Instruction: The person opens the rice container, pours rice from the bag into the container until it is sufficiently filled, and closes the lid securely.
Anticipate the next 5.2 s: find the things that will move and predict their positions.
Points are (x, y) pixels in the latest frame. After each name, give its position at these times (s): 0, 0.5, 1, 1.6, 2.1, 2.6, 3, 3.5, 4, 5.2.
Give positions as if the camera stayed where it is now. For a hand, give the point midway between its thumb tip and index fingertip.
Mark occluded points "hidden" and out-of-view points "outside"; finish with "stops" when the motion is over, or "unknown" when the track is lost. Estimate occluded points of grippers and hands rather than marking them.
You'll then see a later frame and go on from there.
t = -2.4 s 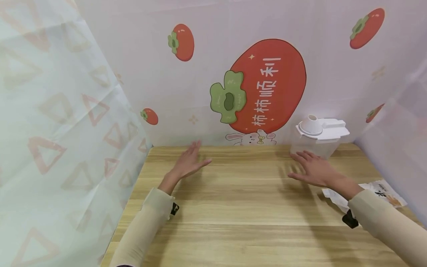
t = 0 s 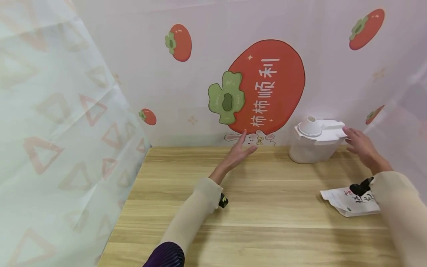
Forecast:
translucent rice container with white lid: (318, 139) (317, 140) (314, 140) (307, 142) (304, 143) (299, 146) (292, 147) (287, 148) (286, 149) (264, 152)
left hand: (252, 137) (260, 137) (263, 138) (266, 139) (268, 140) (270, 141) (273, 141) (274, 141) (275, 142) (251, 145)
right hand: (350, 128) (344, 129) (335, 131) (327, 133) (324, 138) (318, 142) (312, 143) (306, 145) (300, 147) (279, 149)

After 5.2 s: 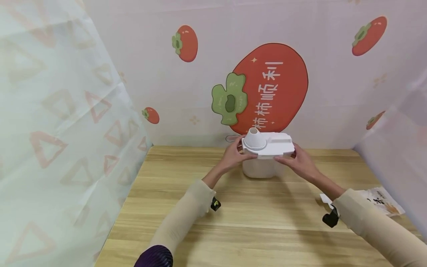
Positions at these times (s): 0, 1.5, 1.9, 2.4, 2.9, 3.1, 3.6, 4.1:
translucent rice container with white lid: (266, 153) (232, 159) stops
left hand: (253, 146) (217, 154) (217, 153) (217, 153) (215, 147) (215, 147) (218, 146) (220, 147)
right hand: (280, 150) (244, 157) (244, 156) (244, 157) (251, 158) (254, 157) (259, 154) (256, 152)

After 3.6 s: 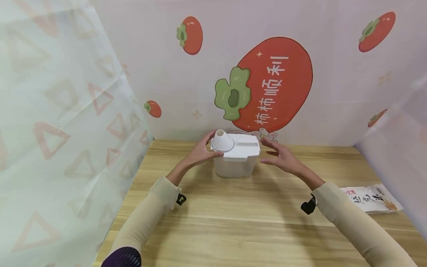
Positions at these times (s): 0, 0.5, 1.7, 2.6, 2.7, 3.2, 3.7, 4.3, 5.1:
right hand: (262, 150) (258, 148) (258, 148) (259, 148) (260, 148) (263, 146) (263, 146) (255, 145) (250, 146)

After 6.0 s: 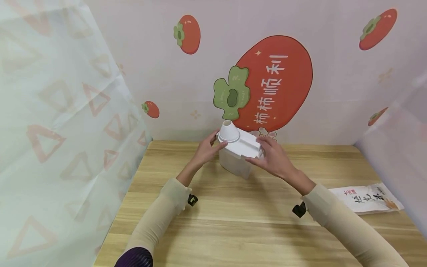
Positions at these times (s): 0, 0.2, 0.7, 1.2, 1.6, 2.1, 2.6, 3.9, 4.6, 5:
left hand: (223, 136) (223, 136) (226, 141) (229, 143) (228, 141) (228, 139) (229, 138) (231, 144) stops

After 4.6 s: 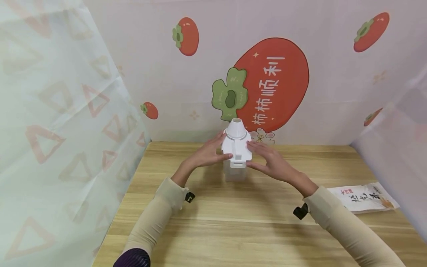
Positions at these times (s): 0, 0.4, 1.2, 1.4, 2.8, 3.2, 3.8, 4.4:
right hand: (248, 157) (252, 151) (252, 146) (250, 146) (250, 144) (249, 145) (249, 145) (253, 144)

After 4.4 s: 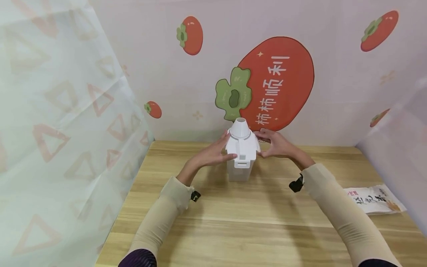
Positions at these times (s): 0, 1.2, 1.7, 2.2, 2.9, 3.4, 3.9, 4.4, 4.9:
left hand: (233, 144) (233, 144) (235, 143) (240, 143) (239, 146) (233, 147) (225, 142) (223, 139) (230, 140)
right hand: (257, 144) (260, 143) (259, 136) (248, 129) (246, 130) (249, 131) (254, 134) (257, 142) (258, 135)

